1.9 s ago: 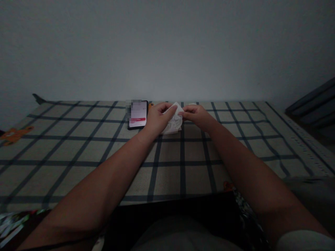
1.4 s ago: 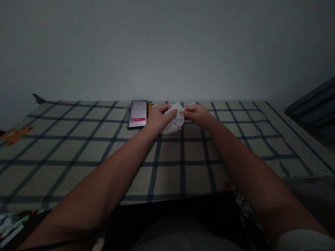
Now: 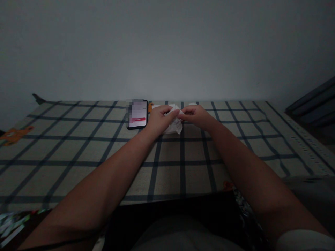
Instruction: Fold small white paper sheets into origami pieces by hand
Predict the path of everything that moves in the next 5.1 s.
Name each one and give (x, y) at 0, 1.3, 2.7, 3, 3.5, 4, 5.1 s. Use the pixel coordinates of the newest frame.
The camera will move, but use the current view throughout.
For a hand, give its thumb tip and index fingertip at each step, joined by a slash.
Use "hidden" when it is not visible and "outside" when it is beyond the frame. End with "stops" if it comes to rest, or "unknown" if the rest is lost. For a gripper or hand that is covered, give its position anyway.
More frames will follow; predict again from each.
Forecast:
folded white paper: (176, 120) (179, 114) (177, 111) (176, 108) (173, 112) (178, 114) (176, 116)
left hand: (180, 110)/(176, 118) (178, 112)/(176, 111) (185, 114)/(181, 116) (179, 111)/(177, 114) (174, 107)/(174, 109) (175, 105)/(173, 114) (174, 104)/(170, 116)
right hand: (176, 117)/(180, 119) (184, 111)/(182, 110) (183, 110)/(186, 112) (182, 109)/(181, 102) (180, 104)/(179, 110) (179, 107)/(182, 107) (178, 102)/(182, 111)

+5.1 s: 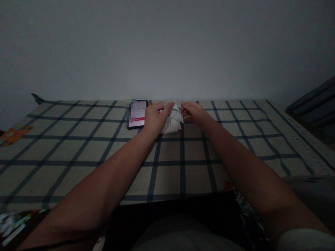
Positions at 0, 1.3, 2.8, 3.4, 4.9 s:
left hand: (173, 103)/(170, 115) (178, 110)/(174, 117) (181, 108)/(179, 113) stops
right hand: (177, 102)/(182, 110) (177, 110)/(181, 108) (180, 106)/(181, 107) stops

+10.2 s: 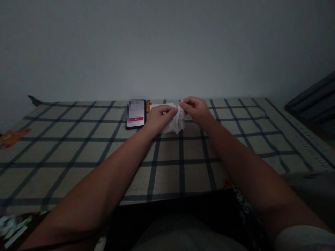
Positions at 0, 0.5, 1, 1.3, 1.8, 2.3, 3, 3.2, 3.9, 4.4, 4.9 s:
folded white paper: (177, 119) (179, 116) (179, 115) (175, 107) (177, 111) (176, 111) (175, 109) (175, 108) (169, 108) (174, 110) (176, 110)
left hand: (178, 109)/(178, 114) (178, 110)/(177, 113) (178, 110)/(178, 106) (174, 105)/(174, 103) (175, 107)/(175, 104) (174, 109)/(175, 105) (175, 107)/(171, 98) (179, 110)/(177, 106) (176, 108)/(173, 105) (175, 107)/(173, 109) (177, 108)/(172, 113)
right hand: (178, 104)/(182, 107) (180, 102)/(183, 105) (180, 101)/(183, 104) (177, 105)/(178, 105) (178, 106)/(177, 106) (180, 107)/(177, 103) (177, 105)/(180, 107) (178, 106)/(180, 107) (172, 112)/(177, 115) (176, 110)/(181, 112) (177, 103)/(182, 108)

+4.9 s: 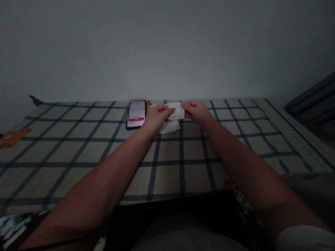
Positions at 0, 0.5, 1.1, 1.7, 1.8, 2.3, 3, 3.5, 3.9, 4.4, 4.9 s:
left hand: (177, 109)/(172, 114) (177, 108)/(172, 113) (177, 112)/(175, 114) (177, 109)/(174, 113) (178, 109)/(173, 113) (177, 108)/(174, 111) (172, 106)/(171, 109) (179, 111)/(175, 114) (178, 111)/(174, 114) (174, 109)/(169, 108) (173, 101)/(176, 110)
right hand: (178, 104)/(182, 108) (174, 112)/(174, 110) (176, 108)/(178, 113) (174, 114)/(179, 116) (174, 112)/(178, 115) (175, 115)/(176, 114) (175, 118)/(178, 117) (176, 111)/(178, 111) (177, 112)/(180, 113) (180, 107)/(180, 106) (179, 113)/(178, 113)

